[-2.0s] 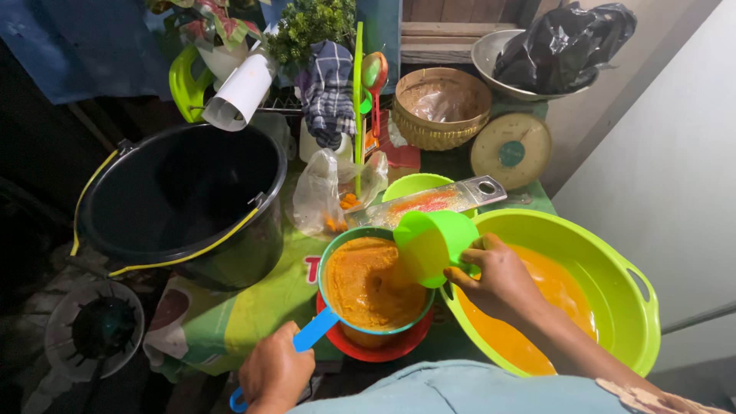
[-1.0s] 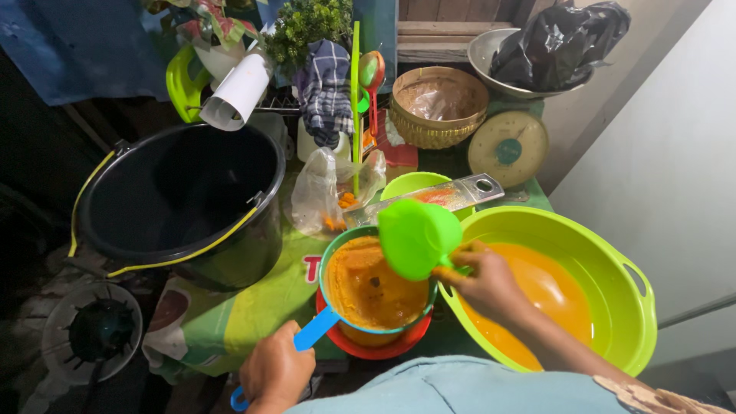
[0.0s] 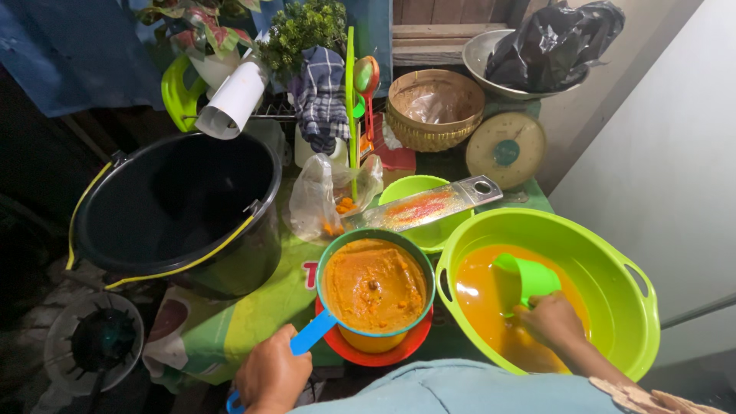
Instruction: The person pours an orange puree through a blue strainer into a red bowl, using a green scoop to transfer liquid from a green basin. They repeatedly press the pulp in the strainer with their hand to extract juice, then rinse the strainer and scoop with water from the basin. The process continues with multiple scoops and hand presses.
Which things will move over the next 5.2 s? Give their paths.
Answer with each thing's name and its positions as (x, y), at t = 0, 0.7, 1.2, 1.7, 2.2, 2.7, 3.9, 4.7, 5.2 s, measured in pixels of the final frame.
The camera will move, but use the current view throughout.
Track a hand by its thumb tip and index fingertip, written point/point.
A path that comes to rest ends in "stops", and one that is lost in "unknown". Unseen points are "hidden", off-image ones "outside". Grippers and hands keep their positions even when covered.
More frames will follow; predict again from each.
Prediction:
green plastic scoop cup: (528, 283) (495, 280) (488, 245) (448, 260) (442, 267) (439, 264) (421, 256) (436, 230) (567, 283)
right hand: (516, 309)/(530, 306) (527, 286)/(525, 287) (532, 243)/(533, 258) (481, 252)/(489, 260) (462, 262)/(479, 253) (456, 261)/(481, 247) (428, 281)/(445, 273) (467, 244)/(474, 254) (551, 296)/(567, 306)

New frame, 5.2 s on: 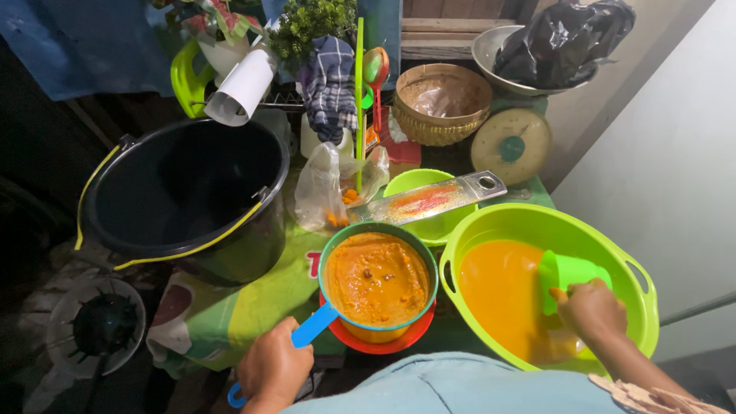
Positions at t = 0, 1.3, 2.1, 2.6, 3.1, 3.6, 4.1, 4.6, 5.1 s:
green plastic scoop cup: (569, 281) (506, 247) (446, 244) (441, 247) (434, 246) (433, 242) (422, 238) (406, 232) (456, 214)
right hand: (553, 293)/(568, 303) (554, 246)/(547, 251) (482, 235)/(481, 242) (467, 241)/(482, 248) (455, 244)/(473, 246) (444, 249)/(462, 249) (430, 265)/(451, 267) (422, 289)/(429, 279) (489, 219)/(489, 229)

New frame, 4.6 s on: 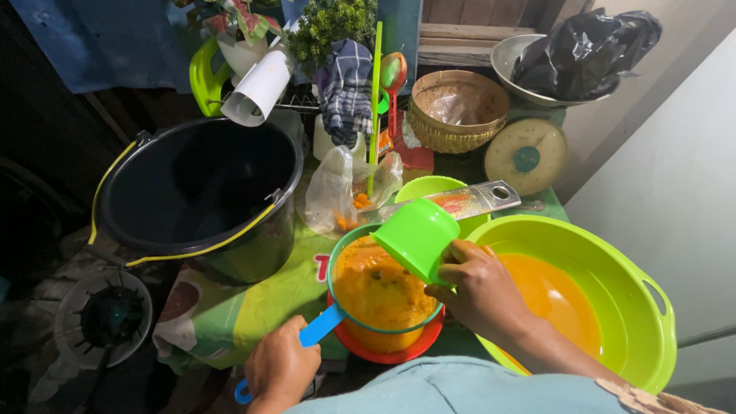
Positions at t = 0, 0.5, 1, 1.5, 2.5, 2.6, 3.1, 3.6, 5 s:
green plastic scoop cup: (417, 238) (468, 222) (573, 287) (530, 289) (505, 244) (496, 237) (450, 250) (443, 256) (418, 242)
right hand: (432, 296)/(439, 286) (501, 228)/(501, 239) (561, 299)/(577, 313) (516, 304)/(526, 319) (551, 246)/(551, 258) (542, 238)/(539, 246) (481, 250)/(486, 254) (464, 259)/(482, 257) (428, 293)/(446, 289)

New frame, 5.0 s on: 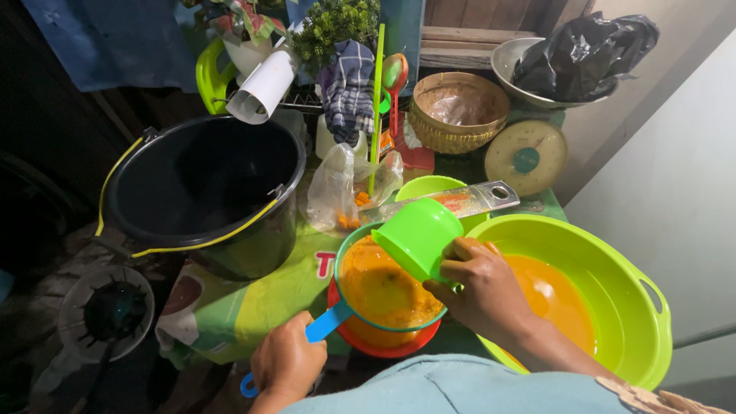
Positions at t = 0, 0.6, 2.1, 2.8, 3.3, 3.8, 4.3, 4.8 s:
blue-handled strainer: (391, 281) (393, 275) (406, 270) (402, 269) (402, 270) (402, 268) (398, 267) (396, 272)
green plastic scoop cup: (419, 238) (515, 252) (519, 302) (519, 302) (531, 307) (492, 305) stops
left hand: (315, 340)/(313, 331) (312, 336)/(312, 328) (310, 324)/(319, 312) (320, 325)/(320, 316) (320, 330)/(318, 316) (319, 327)/(319, 322) (317, 330)/(317, 326) (315, 334)/(315, 331)
right hand: (428, 289)/(446, 285) (542, 268)/(545, 285) (353, 279)/(353, 276) (473, 257)/(482, 239) (538, 324)/(556, 335) (505, 261)/(507, 247) (391, 295)/(385, 276) (401, 261)/(395, 245)

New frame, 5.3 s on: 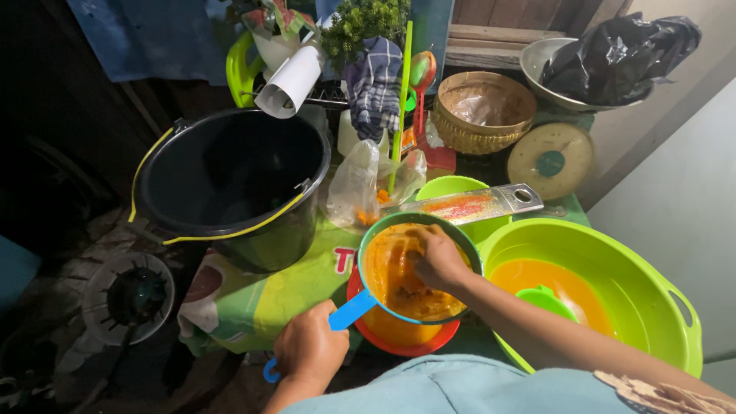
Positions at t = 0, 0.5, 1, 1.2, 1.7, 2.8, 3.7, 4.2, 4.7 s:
left hand: (334, 326)/(335, 324) (333, 325)/(335, 325) (337, 320)/(339, 320) (338, 321)/(340, 320) (336, 326)/(339, 322) (333, 320)/(337, 320) (339, 317)/(338, 319) (332, 319)/(332, 319) (387, 316)/(372, 326)
right hand: (410, 258)/(405, 236) (413, 293)/(404, 283) (402, 305)/(400, 302) (409, 295)/(404, 289) (413, 313)/(408, 302) (433, 250)/(429, 253) (440, 253)/(422, 244) (453, 236)/(461, 221) (460, 254)/(457, 245)

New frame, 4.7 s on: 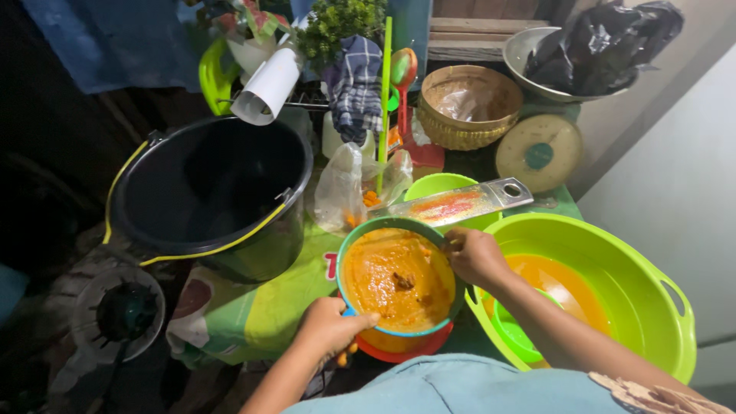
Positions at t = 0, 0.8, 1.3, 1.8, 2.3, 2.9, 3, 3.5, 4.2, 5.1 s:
green plastic scoop cup: (519, 328) (545, 317) (540, 312) (572, 286) (574, 272) (525, 281) (527, 280) (531, 226) (479, 233) (455, 237)
right hand: (449, 249)/(446, 240) (510, 314)/(488, 283) (556, 298)/(559, 292) (561, 269)/(582, 278) (554, 298)/(573, 279) (542, 288)/(544, 279) (546, 286)/(552, 278) (560, 233)/(561, 221) (490, 230)/(490, 216) (480, 226)/(484, 208)

